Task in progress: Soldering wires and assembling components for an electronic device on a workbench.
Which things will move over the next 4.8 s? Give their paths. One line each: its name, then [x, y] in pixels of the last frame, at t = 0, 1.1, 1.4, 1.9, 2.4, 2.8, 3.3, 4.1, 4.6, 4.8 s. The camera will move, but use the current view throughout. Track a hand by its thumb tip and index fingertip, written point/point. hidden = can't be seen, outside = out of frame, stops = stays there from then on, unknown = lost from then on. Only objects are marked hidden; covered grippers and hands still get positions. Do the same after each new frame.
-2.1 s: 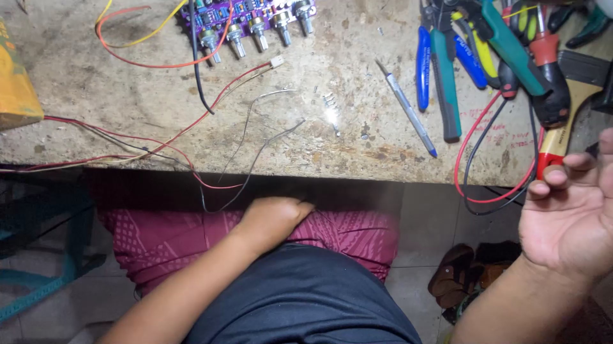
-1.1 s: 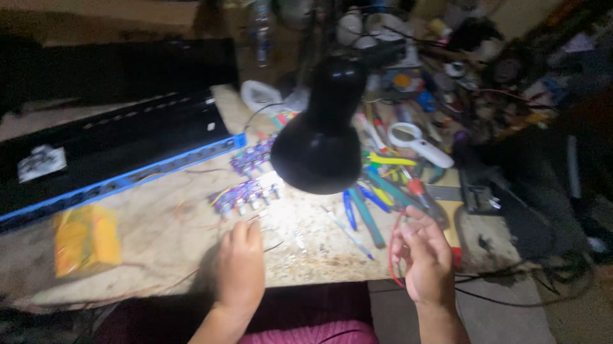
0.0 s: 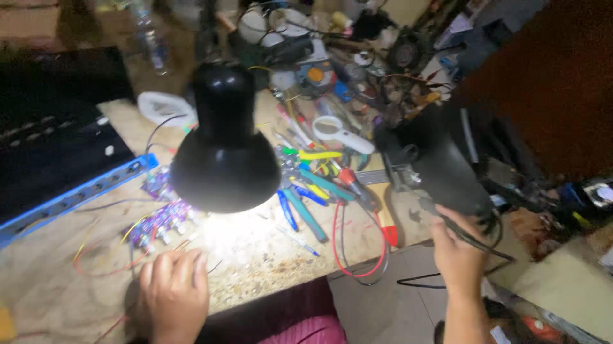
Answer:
grey soldering iron: [450, 225] [294, 263] [292, 263] [285, 263] [282, 262] [277, 256] [273, 255] [277, 253] [307, 249] [307, 249]
left hand: [203, 256]/[201, 253] [218, 259]/[219, 264] [226, 260]/[227, 256] [225, 263]/[227, 257] [227, 264]/[227, 259] [227, 262]/[227, 257] [226, 259]/[226, 261] [230, 272]/[232, 271] [205, 267]/[204, 268] [220, 274]/[202, 270]
right hand: [440, 220]/[438, 210] [304, 277]/[304, 261] [305, 275]/[307, 260] [299, 277]/[300, 261] [297, 274]/[297, 259] [296, 269]/[293, 251] [293, 267]/[289, 252] [297, 266]/[295, 251] [326, 262]/[326, 245] [324, 261]/[325, 246]

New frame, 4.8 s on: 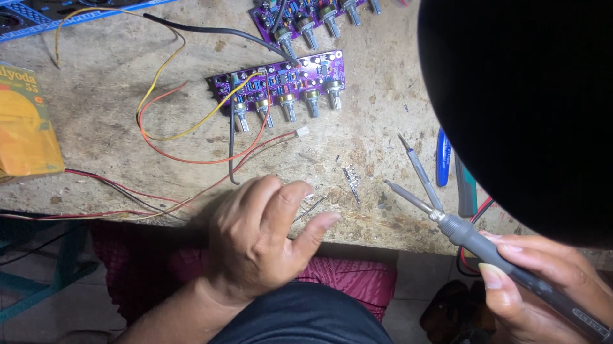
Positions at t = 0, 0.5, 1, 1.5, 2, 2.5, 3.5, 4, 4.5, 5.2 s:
grey soldering iron: [488, 253] [493, 254] [475, 252] [455, 248] [452, 247] [450, 246] [450, 246] [450, 247] [448, 248] [474, 252]
thin black wire: [306, 211] [322, 210] hidden hidden hidden hidden hidden hidden hidden hidden
left hand: [335, 216]/[308, 193] [314, 205]/[322, 201] [341, 193]/[342, 198] [342, 187]/[341, 186] [339, 191]/[338, 191] [339, 188]/[339, 187] [338, 190]/[336, 191] [342, 190]/[337, 187] [335, 187]/[335, 196] [333, 188]/[334, 196]
right hand: [483, 265]/[499, 248] [493, 279]/[507, 243] [467, 269]/[480, 237] [456, 282]/[460, 232] [441, 259]/[453, 238] [443, 258]/[453, 236] [442, 257]/[458, 232] [443, 260]/[453, 233] [441, 261]/[451, 238] [471, 271]/[486, 246]

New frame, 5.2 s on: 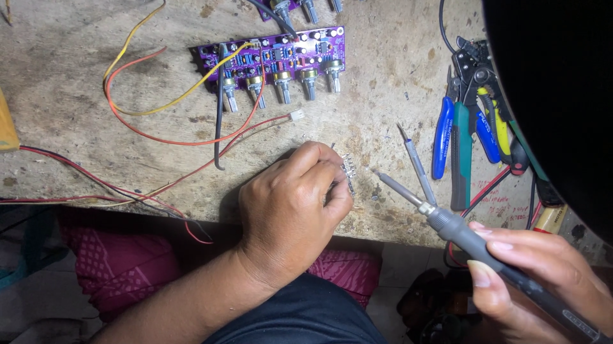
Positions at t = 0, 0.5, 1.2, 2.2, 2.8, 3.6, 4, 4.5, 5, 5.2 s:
grey soldering iron: [479, 250] [533, 250] outside outside outside outside outside hidden hidden hidden
blue-handled flush cutters: [461, 124] [461, 124] [461, 124] [461, 124] [461, 124] [485, 144] [510, 135] [556, 152] [363, 223] [361, 221]
small metal pin header: [349, 170] [348, 167] hidden hidden [336, 157] [343, 155] [341, 145] [329, 135] [343, 148] [341, 149]
left hand: [332, 179]/[334, 189] [332, 177]/[334, 187] [322, 167]/[322, 171] [329, 180]/[311, 168] [330, 177]/[326, 175] [328, 168]/[326, 162] [324, 156]/[326, 153] [331, 161]/[326, 140] [328, 173]/[327, 157] [326, 175]/[326, 161]
right hand: [471, 268]/[487, 244] [534, 265]/[559, 251] outside [434, 198]/[437, 192] [472, 143]/[473, 147] [490, 147]/[499, 126] [493, 117]/[486, 112] [565, 161]/[535, 157] [371, 250]/[342, 230] [368, 247]/[342, 229]

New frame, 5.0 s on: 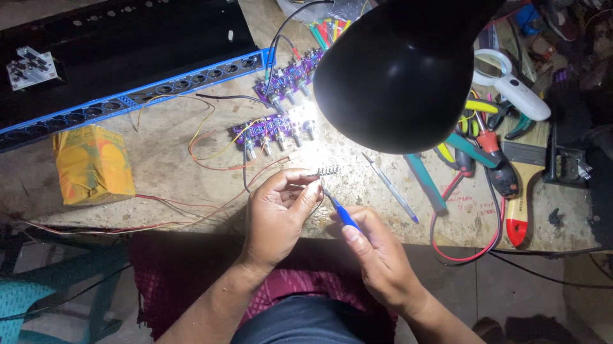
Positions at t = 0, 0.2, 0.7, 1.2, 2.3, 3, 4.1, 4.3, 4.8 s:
blue-handled flush cutters: [343, 213] [342, 212] [343, 213] [344, 215] [343, 223] [340, 225] [386, 166] [395, 163] [395, 163]
teal-handled wire stripper: [436, 158] [436, 158] [436, 158] [436, 158] [436, 158] [436, 158] [436, 158] [436, 158] [453, 125]
thin black wire: [295, 187] [294, 189] [296, 189] [303, 189] [314, 195] hidden hidden hidden hidden
left hand: [318, 187]/[316, 177] [317, 188]/[315, 179] [317, 191]/[316, 182] [314, 197]/[317, 173] [311, 192]/[312, 181] [310, 192]/[308, 188] [297, 178]/[304, 175] [305, 181]/[307, 168] [323, 171]/[328, 161]
right hand: [350, 230]/[333, 225] [348, 228]/[334, 225] [350, 226]/[335, 226] [352, 227]/[346, 236] [350, 231]/[342, 232] [350, 233]/[341, 230] [370, 168]/[384, 152] [426, 148]/[433, 138] [473, 134]/[482, 114]

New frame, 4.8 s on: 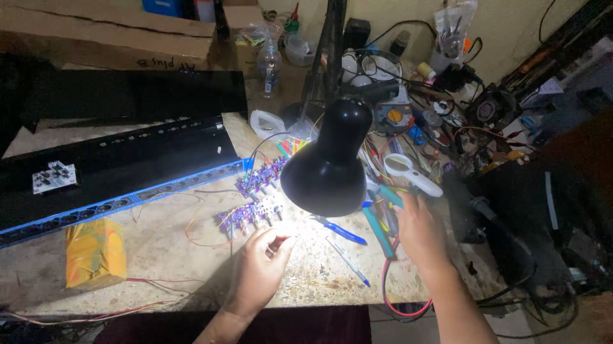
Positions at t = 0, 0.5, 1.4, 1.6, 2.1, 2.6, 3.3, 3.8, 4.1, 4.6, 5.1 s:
teal-handled wire stripper: [379, 203] [402, 230] [332, 262] [333, 264] [337, 268] [339, 271] [340, 275] [337, 272] [335, 272] [337, 275] [329, 274]
left hand: [292, 242]/[295, 234] [302, 239]/[302, 238] [308, 260]/[311, 255] [307, 263]/[311, 259] [308, 265]/[313, 260] [310, 264]/[316, 262] [311, 268]/[315, 266] [308, 263]/[311, 263] [306, 262]/[309, 261] [309, 264]/[311, 262] [300, 263]/[301, 260]
right hand: [397, 209]/[400, 195] [403, 270]/[394, 231] [348, 306]/[353, 255] [353, 307]/[354, 254] [359, 308]/[359, 260] [362, 311]/[361, 265] [358, 313]/[360, 269] [351, 313]/[357, 269] [351, 313]/[356, 269] [352, 312]/[356, 271] [339, 314]/[347, 267]

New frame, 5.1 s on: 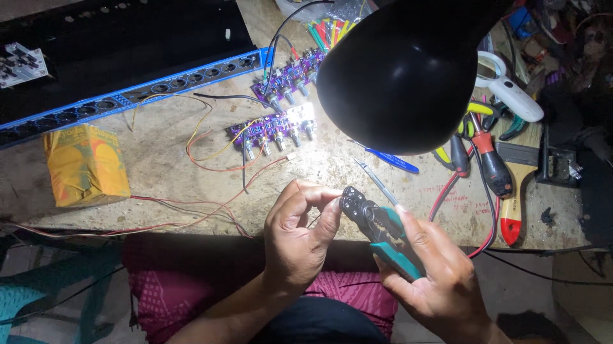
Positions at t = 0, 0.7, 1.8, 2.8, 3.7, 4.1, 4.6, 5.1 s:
teal-handled wire stripper: [379, 227] [374, 227] [376, 226] [381, 226] [382, 228] [397, 204] [445, 183] [461, 193]
left hand: [338, 203]/[337, 198] [335, 202]/[331, 196] [336, 204]/[336, 201] [339, 211]/[345, 208] [341, 210]/[344, 208] [333, 206]/[343, 199] [349, 231]/[352, 235] [334, 254]/[332, 254]
right hand: [378, 260]/[397, 210] [375, 264]/[390, 213] [379, 259]/[392, 211] [386, 260]/[401, 205] [391, 269]/[395, 214] [404, 245]/[427, 185] [408, 214]/[420, 182] [348, 262]/[344, 253]

